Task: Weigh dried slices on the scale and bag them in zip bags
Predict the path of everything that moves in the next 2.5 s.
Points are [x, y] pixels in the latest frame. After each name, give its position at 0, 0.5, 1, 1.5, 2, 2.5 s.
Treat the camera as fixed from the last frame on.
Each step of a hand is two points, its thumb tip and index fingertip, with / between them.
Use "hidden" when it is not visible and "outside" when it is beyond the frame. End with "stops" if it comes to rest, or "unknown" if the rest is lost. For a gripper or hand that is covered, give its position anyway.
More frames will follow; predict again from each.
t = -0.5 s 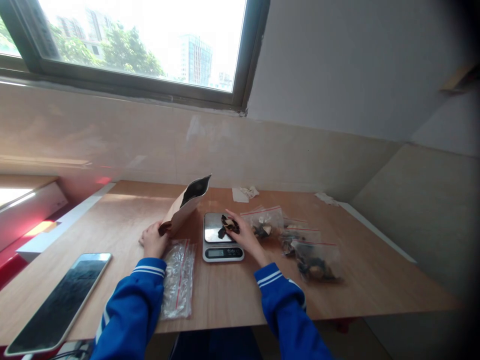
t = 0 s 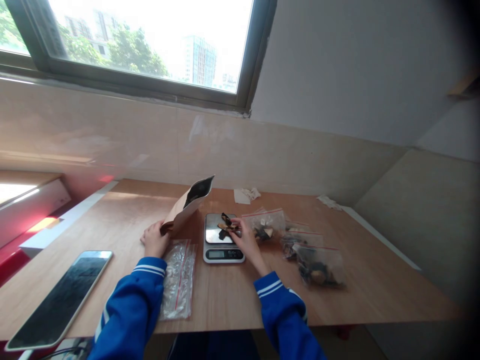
right hand: [230, 231]/[231, 222] [231, 234]/[231, 234] [230, 237]/[226, 231] [235, 234]/[232, 227] [235, 231]/[232, 224] [242, 222]/[234, 216]

